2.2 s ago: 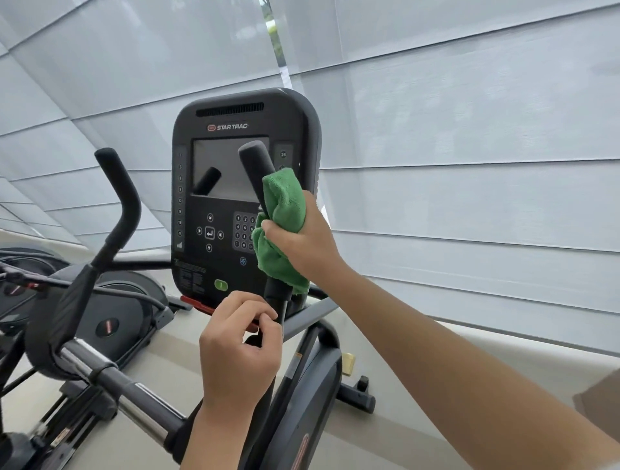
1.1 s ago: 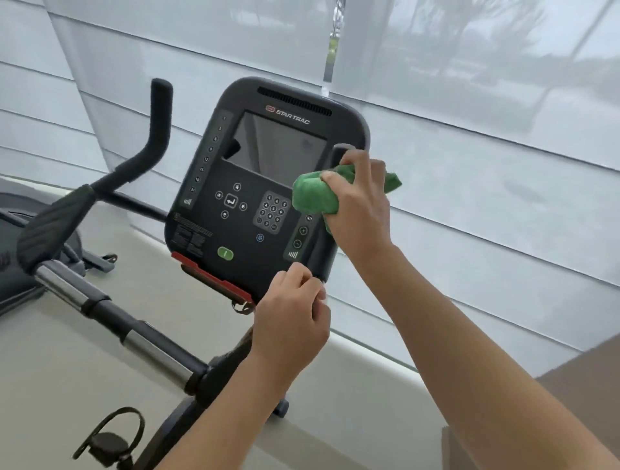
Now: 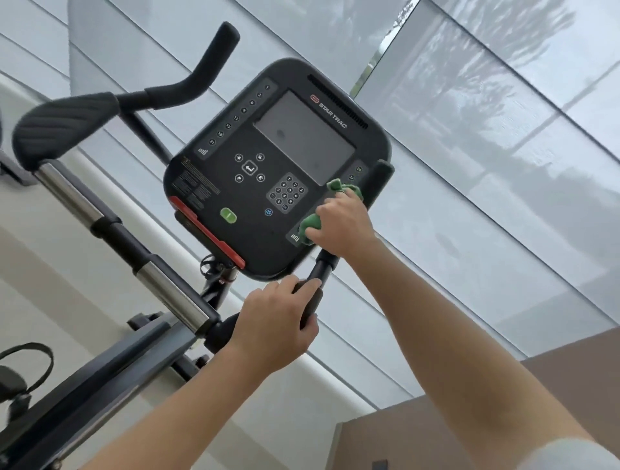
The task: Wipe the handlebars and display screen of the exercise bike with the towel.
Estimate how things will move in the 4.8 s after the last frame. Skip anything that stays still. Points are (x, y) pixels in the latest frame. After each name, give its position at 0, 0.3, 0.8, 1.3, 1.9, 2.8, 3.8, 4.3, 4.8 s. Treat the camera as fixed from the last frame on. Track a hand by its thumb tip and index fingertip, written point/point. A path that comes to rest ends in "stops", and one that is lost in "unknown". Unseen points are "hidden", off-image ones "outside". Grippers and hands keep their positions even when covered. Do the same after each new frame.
green towel: (326, 210) (301, 244) (356, 177) (302, 244) (270, 278) (238, 279) (301, 336) (354, 397) outside
left hand: (311, 317)/(313, 287) (308, 319)/(308, 281) (308, 320)/(308, 280) (284, 332)/(273, 290) (235, 335)/(225, 315) (194, 332)/(181, 292) (281, 364)/(285, 339) (338, 406)/(336, 387) outside
right hand: (312, 228)/(328, 230) (296, 253)/(310, 261) (344, 199)/(354, 189) (298, 250)/(311, 256) (257, 284)/(280, 290) (216, 286)/(224, 281) (283, 360)/(285, 335) (356, 424)/(361, 379) outside

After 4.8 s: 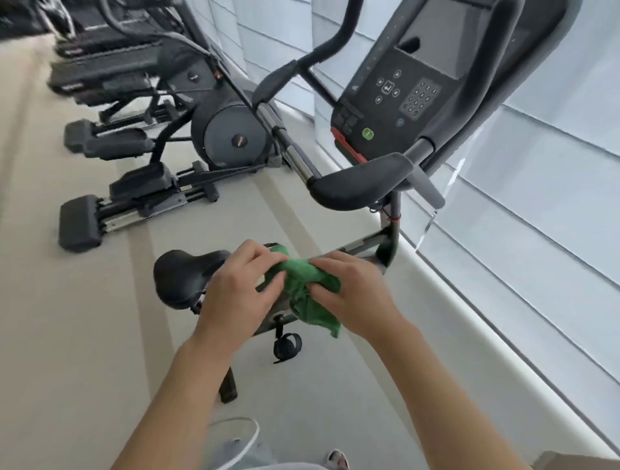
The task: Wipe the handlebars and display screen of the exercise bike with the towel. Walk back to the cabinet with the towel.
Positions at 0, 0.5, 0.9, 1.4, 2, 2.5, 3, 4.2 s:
green towel: (305, 287) (105, 331) outside outside outside outside outside outside
left hand: (281, 273)/(284, 257) (87, 339)/(70, 299) outside outside outside outside outside outside
right hand: (311, 284)/(303, 265) (114, 313)/(112, 312) outside outside outside outside outside outside

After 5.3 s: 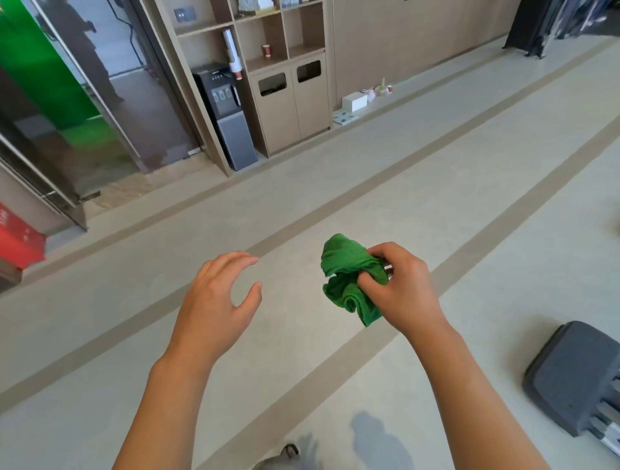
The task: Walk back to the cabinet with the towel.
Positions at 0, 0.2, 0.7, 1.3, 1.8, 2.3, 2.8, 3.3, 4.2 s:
green towel: (352, 277) (347, 254) (287, 182) (237, 157) (263, 123) (296, 94) (300, 87) (281, 73) (272, 51)
left hand: (255, 284)/(256, 263) (262, 254)/(262, 236) (228, 181)/(229, 169) (188, 160)/(187, 152) (222, 128)/(220, 120) (258, 95)/(258, 88) (266, 84)/(266, 79) (251, 70)/(251, 67) (243, 57)/(242, 54)
right hand: (365, 274)/(363, 262) (360, 251)/(358, 240) (296, 179)/(294, 172) (243, 152)/(242, 146) (269, 119)/(267, 114) (303, 92)/(300, 87) (305, 85)/(304, 80) (285, 71)/(284, 67) (276, 49)/(274, 45)

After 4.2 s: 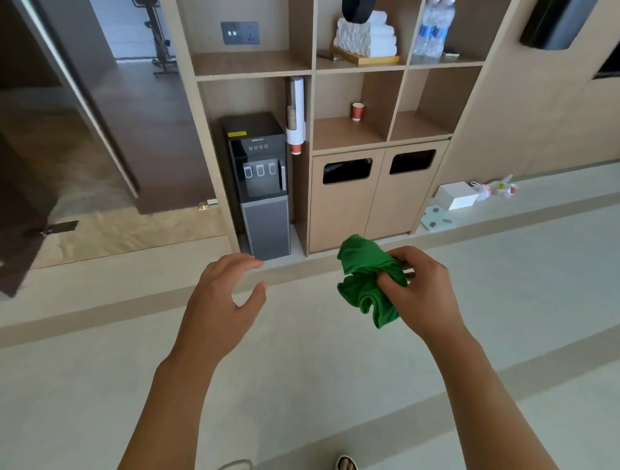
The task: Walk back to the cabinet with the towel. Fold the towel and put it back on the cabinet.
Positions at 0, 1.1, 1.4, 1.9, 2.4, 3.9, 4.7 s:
green towel: (368, 278) (324, 158) (303, 146) (301, 126) (306, 94) (259, 61) (256, 56)
left hand: (261, 285)/(263, 266) (264, 149)/(266, 143) (250, 136)/(251, 131) (266, 121)/(266, 116) (289, 94)/(284, 86) (230, 46)/(234, 40) (247, 61)/(249, 62)
right hand: (383, 275)/(381, 263) (333, 155)/(332, 148) (310, 142)/(310, 137) (307, 121)/(307, 118) (312, 91)/(310, 87) (278, 44)/(278, 45) (277, 63)/(271, 58)

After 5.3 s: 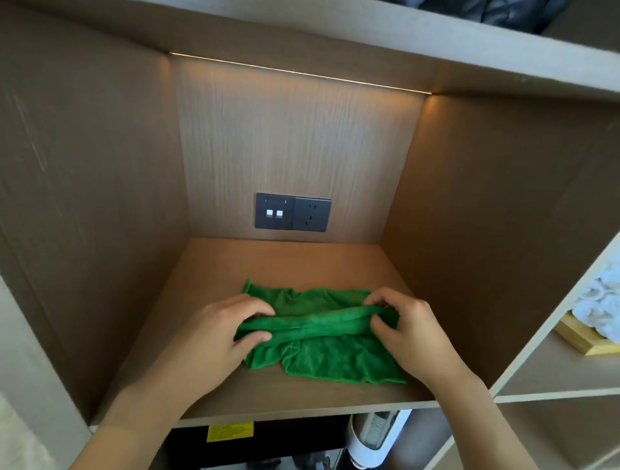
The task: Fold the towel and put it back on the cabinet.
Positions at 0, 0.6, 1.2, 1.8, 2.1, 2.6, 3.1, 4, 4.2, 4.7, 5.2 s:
green towel: (318, 332) (314, 301) (310, 317) (306, 309) (302, 307) (287, 300) (297, 301) (293, 310) (290, 304) (295, 308) (287, 312)
left hand: (270, 334)/(276, 316) (258, 222)/(262, 208) (279, 273)/(283, 263) (287, 275)/(291, 257) (279, 347)/(280, 321) (258, 305)/(266, 295) (253, 278)/(256, 289) (280, 383)/(272, 353) (257, 342)/(252, 346) (246, 305)/(255, 301) (186, 339)/(207, 328)
right hand: (375, 318)/(366, 311) (377, 230)/(368, 220) (336, 273)/(334, 264) (336, 273)/(330, 263) (323, 287)/(320, 282) (334, 342)/(307, 321) (359, 294)/(357, 292) (321, 361)/(325, 336) (342, 343)/(338, 336) (280, 384)/(289, 349) (394, 336)/(372, 320)

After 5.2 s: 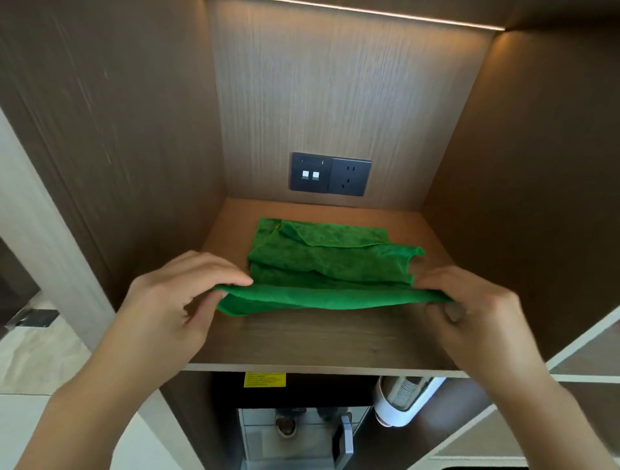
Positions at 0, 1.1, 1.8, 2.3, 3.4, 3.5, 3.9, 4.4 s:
green towel: (327, 271) (339, 280) (332, 307) (338, 283) (343, 284) (343, 285) (343, 288) (337, 282)
left hand: (229, 290)/(250, 281) (255, 275)/(263, 275) (318, 248)/(322, 232) (306, 219)/(311, 223) (276, 346)/(265, 353) (289, 321)/(292, 318) (274, 341)/(297, 328) (328, 265)/(302, 234)
right hand: (439, 303)/(417, 286) (441, 318)/(441, 306) (355, 259)/(358, 240) (358, 232)/(359, 226) (435, 362)/(409, 347) (440, 357)/(418, 354) (477, 368)/(441, 375) (347, 270)/(359, 240)

